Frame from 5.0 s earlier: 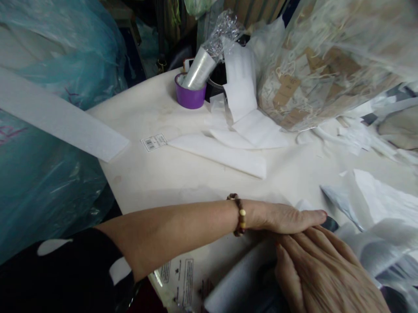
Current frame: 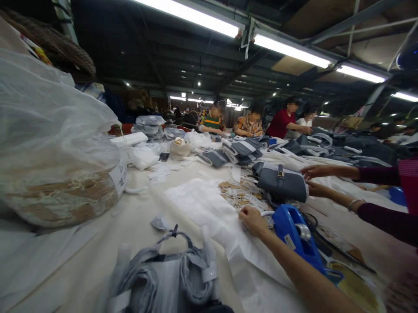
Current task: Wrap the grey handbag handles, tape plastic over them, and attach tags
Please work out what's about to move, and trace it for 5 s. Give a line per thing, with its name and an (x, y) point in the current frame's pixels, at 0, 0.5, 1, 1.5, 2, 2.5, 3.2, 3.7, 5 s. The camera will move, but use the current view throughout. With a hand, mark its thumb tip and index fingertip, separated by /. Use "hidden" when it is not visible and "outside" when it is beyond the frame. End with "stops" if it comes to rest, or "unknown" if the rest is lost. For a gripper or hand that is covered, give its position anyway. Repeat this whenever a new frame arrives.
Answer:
grey handbag with wrapped straps and charm: (167, 291) (167, 291) outside outside hidden hidden (171, 286) outside outside
brown hang tag with string: hidden (256, 207) (249, 297) outside (226, 251) hidden hidden hidden (185, 238)
right hand: (237, 210)/(238, 211) (264, 190)/(265, 193) (254, 253)/(252, 252) outside (205, 220)/(207, 229) (183, 237)/(187, 236) (184, 239)/(187, 237) (188, 224)/(188, 223) (194, 239)/(193, 242)

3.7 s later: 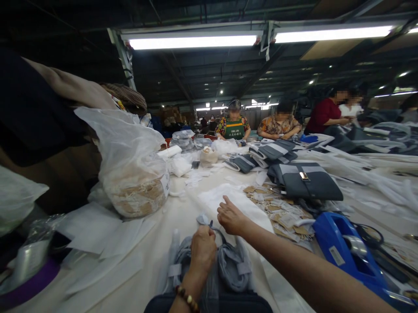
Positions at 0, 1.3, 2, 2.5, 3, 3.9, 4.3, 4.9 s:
brown hang tag with string: hidden (219, 233) (220, 239) (218, 241) (217, 243) (219, 237) (221, 237) (225, 238)
left hand: (210, 236)/(215, 238) (216, 228)/(218, 230) (216, 246)/(224, 237) (221, 251)/(229, 228) unknown
right hand: (220, 223)/(220, 222) (227, 235)/(226, 238) (220, 244)/(220, 243) (223, 246)/(215, 245) (223, 251)/(214, 246) (219, 238)/(223, 244) (218, 237)/(223, 243) (230, 231)/(227, 234)

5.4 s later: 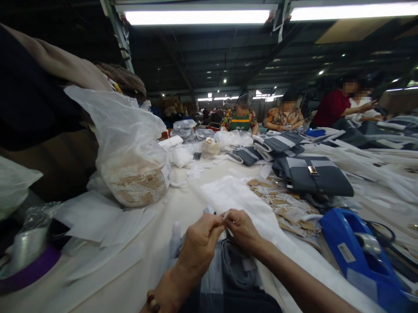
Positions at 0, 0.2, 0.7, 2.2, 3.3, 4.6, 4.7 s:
grey handbag with wrapped straps and charm: (216, 285) (214, 285) outside hidden (243, 154) stops
grey handbag with gold buckle: (315, 176) (315, 176) (315, 176) (315, 176) (315, 175) (242, 196) (238, 211)
brown hang tag with string: (223, 223) (230, 201) (237, 210) hidden hidden hidden hidden
left hand: (219, 227)/(220, 229) (210, 246)/(211, 246) (191, 255)/(191, 237) unknown
right hand: (221, 220)/(219, 227) (225, 209)/(225, 218) (243, 221)/(242, 224) (257, 177)/(246, 179) (333, 172)/(333, 179) (301, 209)/(282, 200) unknown

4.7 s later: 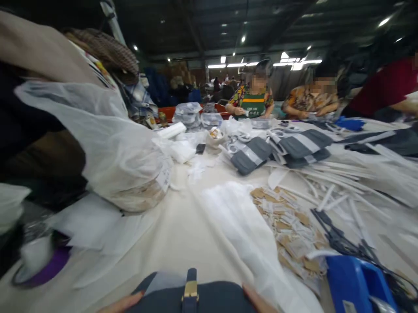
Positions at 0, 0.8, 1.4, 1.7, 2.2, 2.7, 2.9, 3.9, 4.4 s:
grey handbag with gold buckle: (229, 263) outside outside outside outside outside outside outside outside

